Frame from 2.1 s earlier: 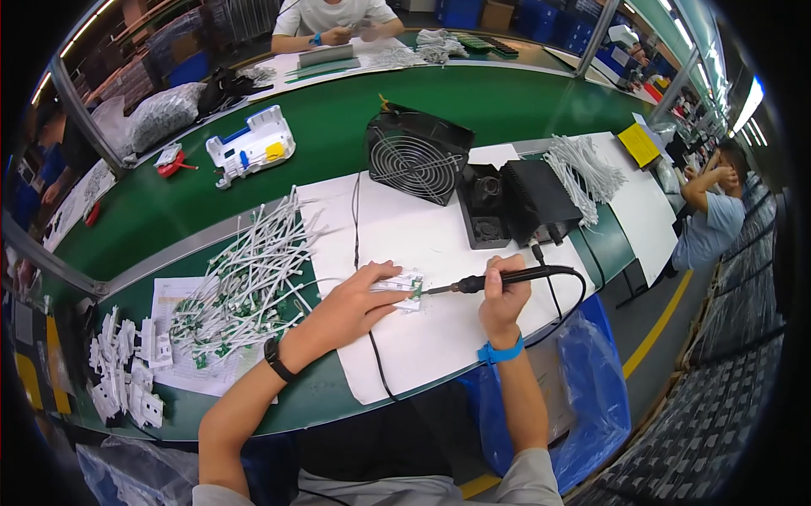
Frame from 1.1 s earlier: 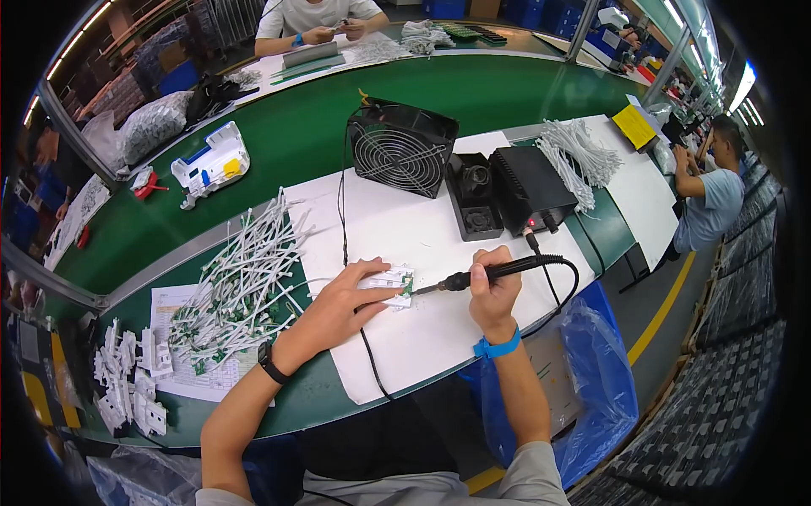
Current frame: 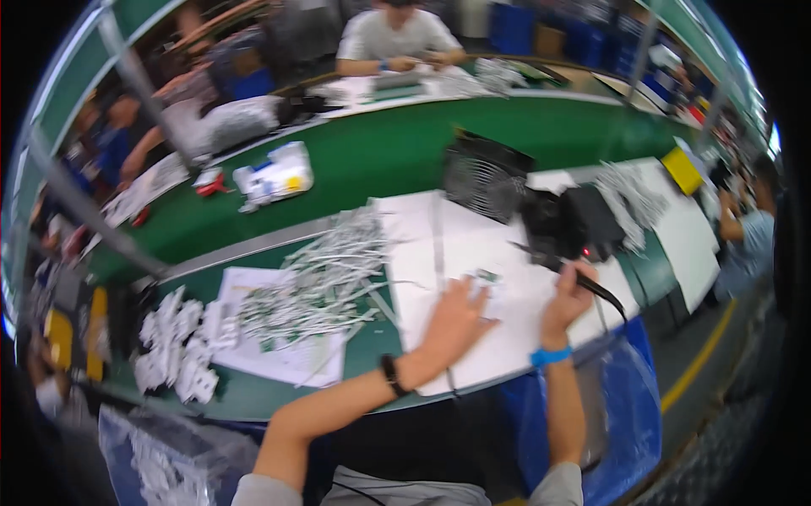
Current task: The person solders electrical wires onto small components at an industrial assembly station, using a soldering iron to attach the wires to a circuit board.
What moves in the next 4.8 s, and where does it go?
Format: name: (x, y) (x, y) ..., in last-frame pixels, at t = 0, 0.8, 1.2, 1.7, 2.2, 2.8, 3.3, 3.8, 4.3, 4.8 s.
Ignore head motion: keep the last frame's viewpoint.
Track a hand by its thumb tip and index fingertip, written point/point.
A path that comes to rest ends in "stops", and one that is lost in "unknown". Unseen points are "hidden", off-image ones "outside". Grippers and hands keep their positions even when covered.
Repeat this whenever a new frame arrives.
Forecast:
black soldering iron: (560, 266) (537, 274) (536, 285) (532, 288) (532, 288) (532, 287) (548, 289) stops
left hand: (495, 322)/(483, 288) (503, 338)/(478, 289) stops
right hand: (568, 265)/(570, 263) (559, 268)/(554, 271) (546, 277)/(544, 281) (539, 277)/(540, 281) (538, 277)/(538, 281) (537, 277)/(538, 281) (563, 278)/(559, 285) stops

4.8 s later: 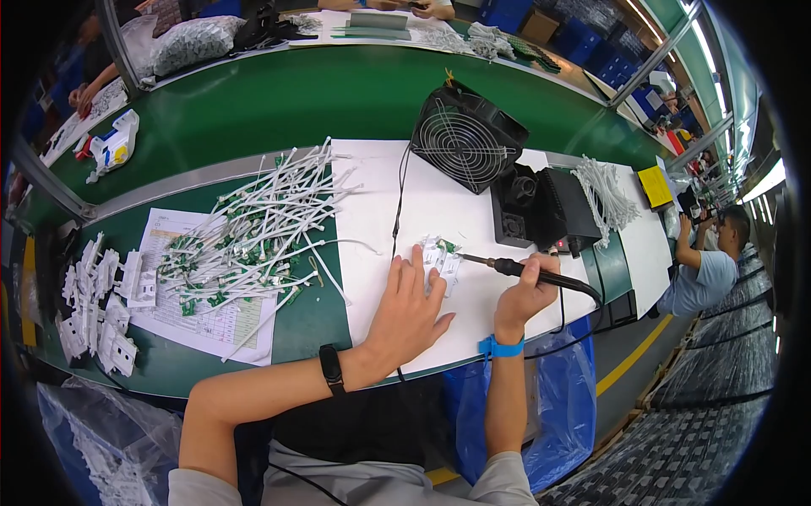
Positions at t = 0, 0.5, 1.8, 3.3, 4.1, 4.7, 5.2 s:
black soldering iron: (513, 268) (565, 215) (541, 209) stops
white plastic housing with wired circuit board: (441, 261) (442, 257) (219, 105) (81, 159) stops
white plastic housing: hidden hidden hidden (137, 214) (195, 278) (193, 282) (222, 311)
small green circuit board with white wire: hidden hidden hidden (221, 126) (203, 253) (224, 275) (247, 300)
left hand: (448, 313)/(429, 273) (452, 291)/(441, 271) (216, 88)/(193, 71) (153, 229)/(127, 199) (189, 280)/(182, 250) (188, 282)/(182, 275) (212, 324)/(208, 283)
right hand: (533, 259)/(525, 264) (573, 208)/(570, 211) (426, 262)/(424, 232) (217, 75)/(219, 81) (209, 244)/(213, 233) (225, 269)/(230, 276) (251, 303)/(251, 287)

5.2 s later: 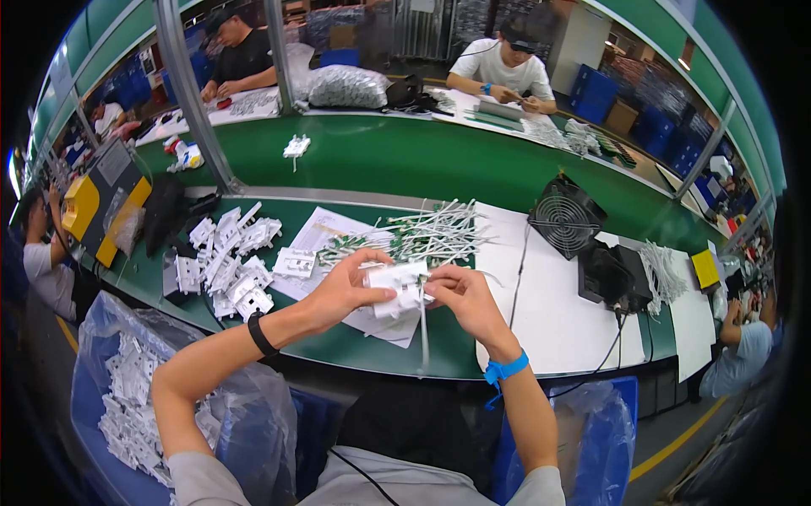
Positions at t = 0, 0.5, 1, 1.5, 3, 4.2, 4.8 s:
black soldering iron: (613, 275) (613, 275) (613, 275) (609, 269) (599, 302) (580, 318) (584, 318)
white plastic housing: (398, 287) (504, 276) (536, 302) (527, 320) (529, 308) stops
small green circuit board with white wire: (422, 283) (526, 271) (548, 296) (537, 318) (536, 307) stops
left hand: (394, 291)/(392, 266) (524, 264)/(511, 266) (548, 291)/(541, 277) (535, 320)/(540, 301) (514, 324)/(533, 310) stops
right hand: (425, 286)/(421, 279) (544, 307)/(536, 307) (573, 317)/(576, 312) (597, 270)/(603, 271) (599, 307)/(596, 307) (583, 317)/(582, 323) (590, 318)/(586, 325)

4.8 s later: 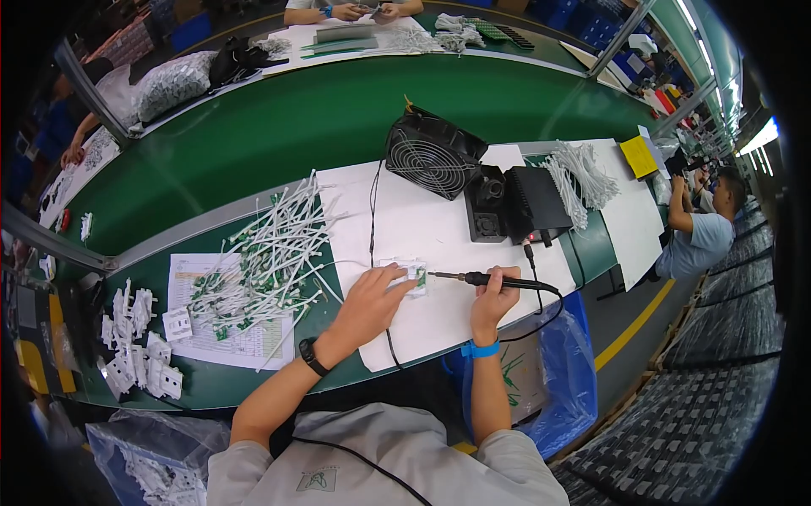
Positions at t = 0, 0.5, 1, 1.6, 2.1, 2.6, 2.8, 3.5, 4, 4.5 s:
black soldering iron: (483, 278) (475, 283) (474, 283) (490, 278) (504, 255) (488, 270) (481, 284) (474, 281) (473, 281) (486, 284)
white plastic housing: (408, 277) (406, 271) (408, 269) (411, 266) (430, 273) stops
small green circuit board with white wire: (421, 276) (419, 272) (421, 270) (423, 266) (433, 260) stops
right hand: (495, 267)/(491, 275) (480, 269)/(481, 278) (479, 271)/(481, 279) (501, 269)/(498, 273) (495, 257)/(506, 251) (489, 268)/(494, 270) (490, 274)/(493, 283) (478, 270)/(483, 281) (478, 269)/(482, 281) (494, 275)/(494, 284)

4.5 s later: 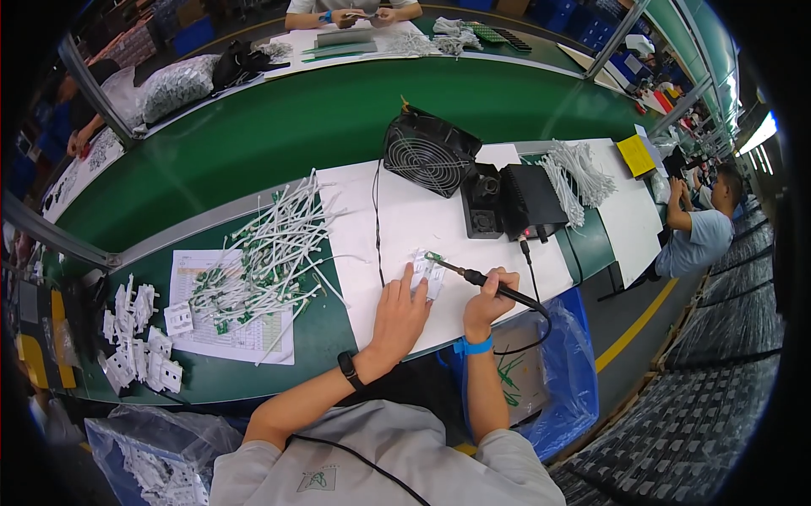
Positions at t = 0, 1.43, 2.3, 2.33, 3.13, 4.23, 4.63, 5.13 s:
black soldering iron: (482, 280) (481, 281) (502, 179) (499, 177) (497, 199) stops
white plastic housing: (426, 273) (427, 272) (245, 128) (241, 128) (122, 197) stops
small green circuit board with white wire: (433, 257) (436, 257) (241, 118) (237, 118) (121, 188) stops
small green circuit board with white wire: hidden hidden hidden hidden hidden (268, 272) (279, 314) (287, 314)
left hand: (425, 303)/(420, 279) (421, 305)/(420, 280) (280, 156)/(265, 148) (272, 148)/(258, 143) (282, 187)/(283, 176) (251, 291)/(253, 258) (198, 310)/(192, 271) (197, 326)/(177, 301)
right hand: (490, 271)/(490, 280) (491, 271)/(490, 282) (495, 181)/(500, 183) (496, 182)/(500, 182) (479, 232)/(490, 222) (270, 262)/(260, 259) (276, 304)/(276, 314) (289, 309)/(287, 310)

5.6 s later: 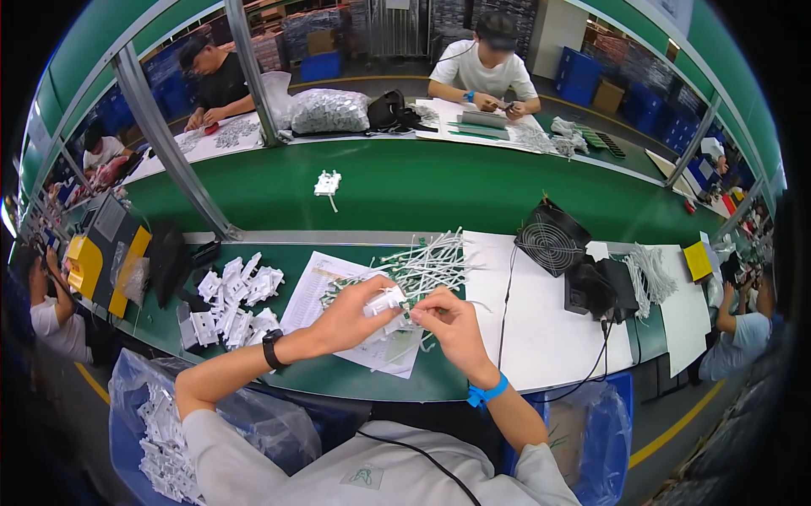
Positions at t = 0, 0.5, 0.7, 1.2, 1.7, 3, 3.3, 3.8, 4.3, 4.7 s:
black soldering iron: (593, 282) (593, 282) (593, 282) (593, 282) (595, 277) (590, 329) (583, 341) stops
white plastic housing: (385, 304) (412, 318) (425, 316) (503, 295) (534, 337) (537, 325) stops
small green circuit board with white wire: (408, 311) (428, 327) (445, 315) (511, 301) (544, 337) (541, 326) stops
left hand: (395, 311)/(394, 291) (423, 330)/(426, 312) (435, 307)/(432, 299) (511, 301)/(508, 289) (541, 335)/(542, 320) (520, 337)/(539, 327) stops
right hand: (416, 316)/(415, 313) (431, 326)/(431, 322) (449, 317)/(447, 312) (494, 335)/(496, 325) (585, 280)/(594, 277) (593, 329)/(595, 330) (591, 338)/(589, 340) (584, 335)/(583, 338) stops

